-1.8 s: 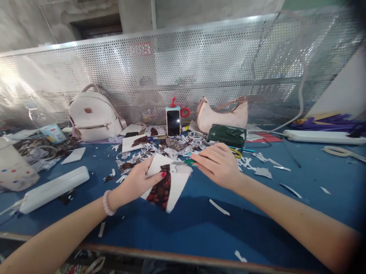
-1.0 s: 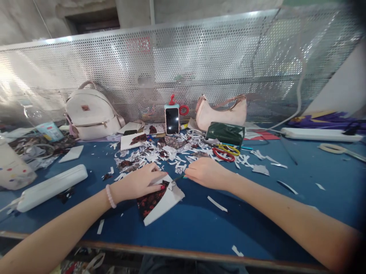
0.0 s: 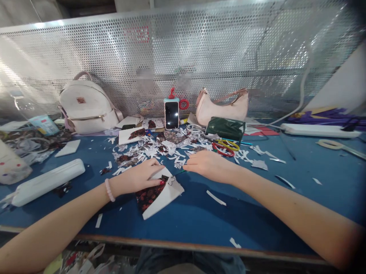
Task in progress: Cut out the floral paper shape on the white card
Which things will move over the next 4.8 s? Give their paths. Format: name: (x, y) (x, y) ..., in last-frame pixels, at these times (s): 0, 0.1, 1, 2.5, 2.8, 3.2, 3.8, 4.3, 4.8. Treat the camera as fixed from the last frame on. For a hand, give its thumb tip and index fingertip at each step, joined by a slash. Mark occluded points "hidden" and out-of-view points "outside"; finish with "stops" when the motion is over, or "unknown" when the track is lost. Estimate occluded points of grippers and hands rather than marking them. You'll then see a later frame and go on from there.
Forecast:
green-handled craft knife: (184, 171) (184, 173) (185, 172) (185, 176) (188, 177) (190, 171) (187, 178) (188, 182) (189, 185)
right hand: (188, 169)/(188, 172) (190, 170)/(189, 172) (194, 168)/(191, 172) (198, 172)/(195, 179) (200, 173)/(198, 181) (196, 171)/(194, 174) (193, 179)/(194, 181) (194, 182)/(197, 185) (198, 185)/(202, 191)

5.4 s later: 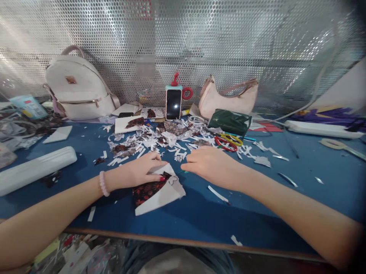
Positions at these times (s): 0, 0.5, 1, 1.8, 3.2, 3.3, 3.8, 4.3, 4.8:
white card with floral paper shape: (158, 190) (159, 190) (159, 190) (158, 189) (159, 190) (159, 190) (157, 190) (152, 146) (158, 160)
green-handled craft knife: (185, 171) (185, 170) (184, 170) (183, 169) (185, 170) (187, 170) (194, 166) (200, 151) (195, 157)
left hand: (164, 178)/(172, 167) (163, 179)/(171, 167) (164, 179)/(170, 167) (163, 179)/(171, 167) (163, 178)/(170, 167) (163, 178)/(170, 167) (162, 179)/(168, 166) (150, 143)/(150, 129) (153, 151)/(154, 152)
right hand: (193, 167)/(190, 172) (194, 166)/(189, 172) (192, 166)/(191, 172) (194, 165)/(191, 171) (194, 165)/(193, 171) (197, 165)/(193, 171) (198, 165)/(193, 167) (205, 153)/(196, 152) (199, 158)/(191, 157)

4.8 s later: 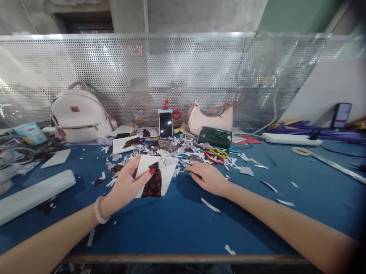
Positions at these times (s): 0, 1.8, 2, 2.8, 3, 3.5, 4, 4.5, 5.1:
white card with floral paper shape: (155, 176) hidden (164, 196) (166, 201) stops
green-handled craft knife: (188, 171) (190, 162) (196, 159) (186, 189) (185, 187) (185, 191) (185, 193) (185, 195) (190, 196)
right hand: (192, 172)/(185, 172) (196, 167)/(186, 156) (198, 163)/(189, 159) (187, 188)/(186, 188) (187, 186)/(186, 186) (187, 189)/(188, 193) (190, 192)/(186, 194) (195, 195)/(189, 196) (204, 195)/(195, 198)

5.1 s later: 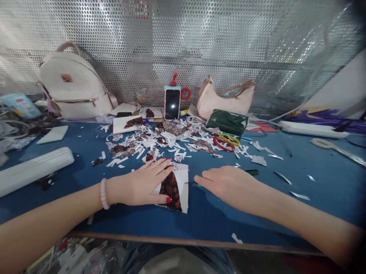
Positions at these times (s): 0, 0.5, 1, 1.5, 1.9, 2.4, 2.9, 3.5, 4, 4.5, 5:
white card with floral paper shape: (170, 187) (170, 187) (170, 187) (167, 179) (170, 178) stops
green-handled craft knife: (195, 182) (199, 183) (212, 181) (205, 157) (209, 161) stops
right hand: (211, 183)/(201, 184) (212, 186)/(198, 183) (222, 181)/(210, 179) (208, 160)/(199, 156) (211, 163)/(204, 161) (212, 163)/(205, 160) (213, 163)/(205, 160) (214, 163)/(207, 159) (214, 162)/(206, 159) (214, 164)/(207, 163) (215, 163)/(208, 162)

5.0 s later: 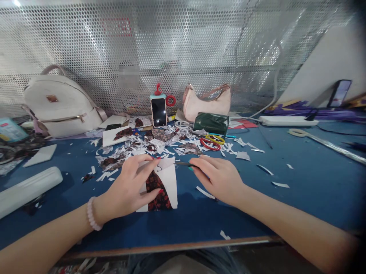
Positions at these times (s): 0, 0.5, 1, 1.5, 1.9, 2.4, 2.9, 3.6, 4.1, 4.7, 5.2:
green-handled craft knife: (191, 164) (190, 166) (190, 170) (187, 181) (184, 188) (184, 187) (183, 188) (191, 186) (192, 166) stops
right hand: (195, 166)/(190, 165) (195, 168)/(190, 168) (194, 172)/(188, 171) (188, 185)/(178, 170) (188, 190)/(174, 175) (187, 190)/(172, 174) (186, 190)/(173, 174) (191, 188)/(184, 181) (195, 168)/(188, 165) stops

